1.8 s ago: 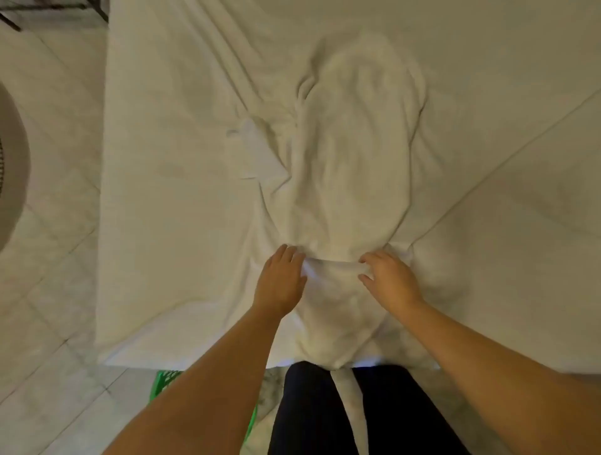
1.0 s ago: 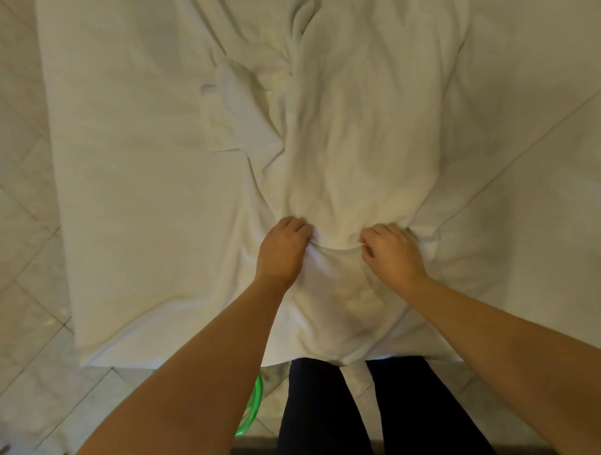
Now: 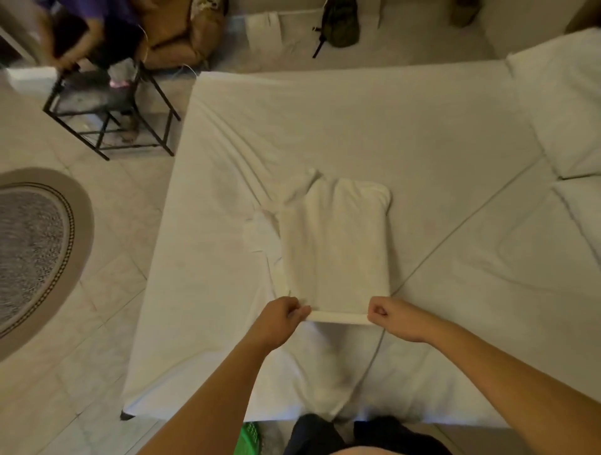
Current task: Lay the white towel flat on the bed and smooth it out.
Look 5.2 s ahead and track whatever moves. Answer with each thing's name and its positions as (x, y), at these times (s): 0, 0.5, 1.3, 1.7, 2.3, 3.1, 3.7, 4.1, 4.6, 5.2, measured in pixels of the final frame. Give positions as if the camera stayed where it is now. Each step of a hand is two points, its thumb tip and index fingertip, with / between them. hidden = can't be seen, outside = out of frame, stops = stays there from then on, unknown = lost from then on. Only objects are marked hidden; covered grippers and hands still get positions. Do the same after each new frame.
white towel: (331, 246) (342, 255) (334, 280) (329, 278) (349, 145) (350, 138) (340, 261) (331, 261) stops
left hand: (308, 306)/(296, 321) (311, 293)/(282, 309) (302, 325)/(267, 334) (290, 328)/(263, 339) (237, 43)/(207, 79) (211, 212)/(181, 217) (246, 349)/(238, 350) (247, 363)/(241, 348) (265, 338)/(259, 322) (360, 289)/(352, 276)
right hand: (369, 315)/(376, 322) (398, 276)/(395, 294) (426, 300)/(428, 308) (417, 324)/(434, 320) (495, 13)/(545, 29) (516, 175)/(524, 172) (441, 347)/(446, 348) (431, 364)/(425, 358) (431, 351)/(427, 340) (462, 327)/(456, 318)

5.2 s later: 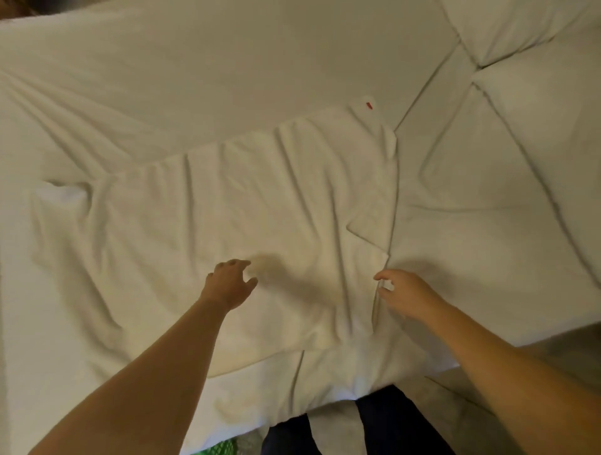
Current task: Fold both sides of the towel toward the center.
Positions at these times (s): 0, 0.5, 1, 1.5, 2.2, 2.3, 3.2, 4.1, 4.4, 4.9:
white towel: (225, 249) (225, 249) (254, 221) (283, 218) (269, 218) (262, 223) (210, 264) (154, 263) (138, 270) (139, 275)
left hand: (256, 279)/(249, 262) (347, 183)/(337, 170) (396, 138)/(388, 129) (401, 130)/(399, 125) (350, 130)/(358, 112) (334, 134)/(341, 113) (122, 185)/(132, 143) (10, 219)/outside outside outside
right hand: (381, 292)/(375, 280) (396, 258)/(395, 244) (388, 255)/(387, 250) (436, 283)/(436, 279) (422, 291)/(414, 286) (412, 297)/(405, 291) (235, 365)/(215, 349) (88, 396)/(72, 382) (55, 407)/(40, 393) (46, 417)/(35, 403)

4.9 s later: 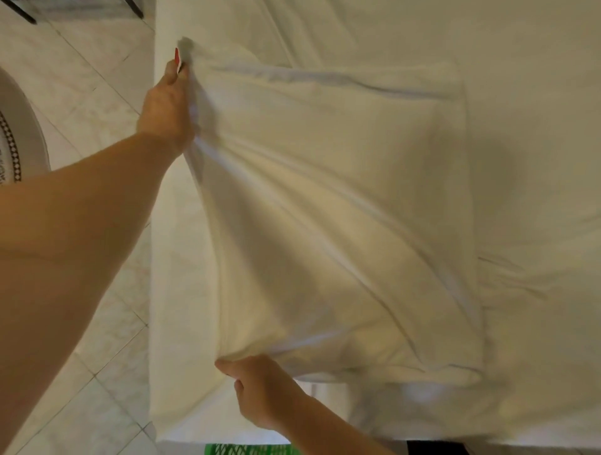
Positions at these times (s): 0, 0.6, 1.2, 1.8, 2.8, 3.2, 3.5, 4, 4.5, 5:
white towel: (340, 220) (341, 227) (341, 227) (341, 227) (342, 219) (372, 208) (490, 192) (579, 213) (535, 203) (535, 203)
left hand: (188, 125)/(185, 65) (191, 144)/(191, 137) (260, 162)/(251, 131) (432, 140)/(423, 109) (468, 90)/(462, 88) (496, 70)/(489, 58) outside outside outside (471, 105)/(457, 98)
right hand: (243, 376)/(222, 352) (251, 383)/(231, 357) (347, 358)/(333, 333) (501, 341)/(497, 311) (489, 323)/(510, 331) (549, 324)/(568, 336) outside outside outside (555, 288)/(559, 261)

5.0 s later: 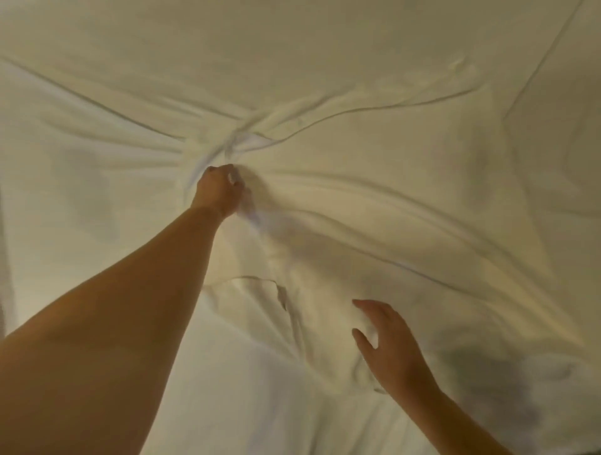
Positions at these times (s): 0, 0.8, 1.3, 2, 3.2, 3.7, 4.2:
white towel: (371, 230) (366, 224) (371, 219) (370, 220) (326, 228) (326, 239) (326, 239)
left hand: (239, 180)/(235, 173) (237, 180)/(231, 159) (241, 175)/(232, 154) (244, 185)/(234, 147) (165, 154)/(160, 151) (168, 225)/(161, 213) (227, 326)/(221, 332)
right hand: (356, 331)/(354, 302) (274, 311)/(271, 308) (274, 316)/(281, 305) (294, 318)/(301, 312) (226, 362)/(213, 340) (233, 382)/(222, 355) (381, 349)/(368, 322)

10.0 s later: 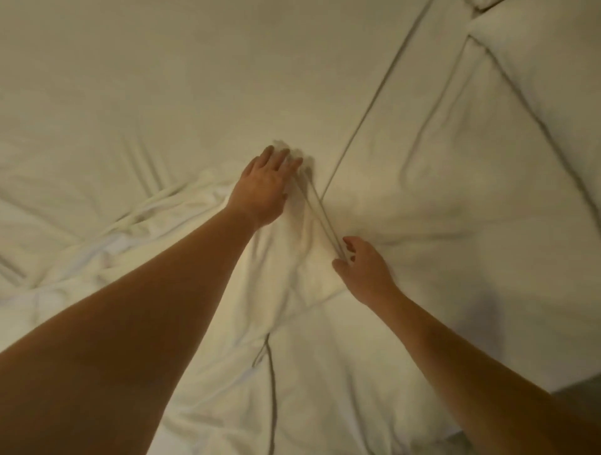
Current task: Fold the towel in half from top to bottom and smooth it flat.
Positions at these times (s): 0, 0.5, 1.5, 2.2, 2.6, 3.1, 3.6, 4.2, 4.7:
white towel: (193, 272) (209, 266) (152, 286) (76, 322) (78, 319) (85, 318) stops
left hand: (285, 195)/(297, 156) (289, 193)/(297, 174) (80, 225)/(104, 220) outside outside outside (16, 367)/(8, 345) (25, 344)/(3, 329) (23, 350)/outside
right hand: (337, 262)/(346, 240) (334, 264)/(337, 258) (140, 342)/(143, 329) outside (13, 439)/(16, 418) (37, 431)/(25, 403) (121, 336)/(123, 297) (114, 321)/(127, 279) (112, 321)/(123, 277)

